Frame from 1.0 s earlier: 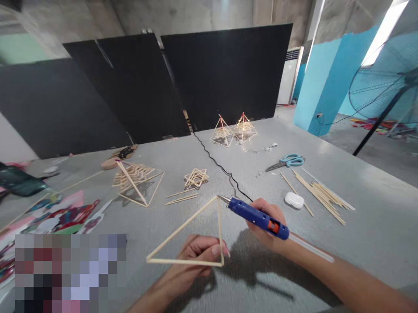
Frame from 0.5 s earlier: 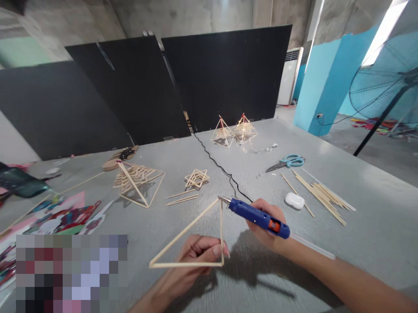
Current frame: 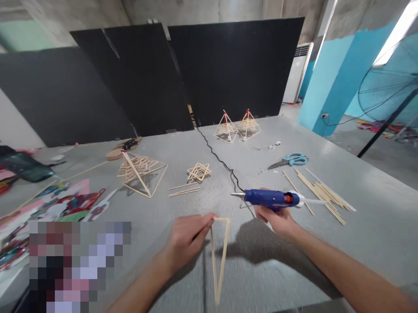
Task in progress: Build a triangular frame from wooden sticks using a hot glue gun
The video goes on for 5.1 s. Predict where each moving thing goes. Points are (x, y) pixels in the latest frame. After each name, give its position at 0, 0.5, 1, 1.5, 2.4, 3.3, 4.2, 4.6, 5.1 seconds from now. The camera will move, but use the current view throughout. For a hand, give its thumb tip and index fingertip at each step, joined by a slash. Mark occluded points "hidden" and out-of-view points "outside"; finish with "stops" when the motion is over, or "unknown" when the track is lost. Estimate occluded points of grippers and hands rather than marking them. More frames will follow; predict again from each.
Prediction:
triangular wooden stick frame: (219, 250) (219, 247) (219, 246) (220, 244) (225, 204) (226, 208) (227, 207) (230, 210) (230, 215)
blue hot glue gun: (263, 213) (268, 214) (268, 215) (269, 215) (270, 207) (272, 210) (273, 210) (275, 200) (275, 210)
left hand: (209, 223)/(219, 219) (202, 222)/(212, 215) (202, 222)/(212, 214) (202, 221)/(212, 214) (206, 215)/(209, 216) (203, 215)/(208, 214) (204, 217)/(210, 215) (204, 216)/(210, 214) (200, 217)/(208, 212)

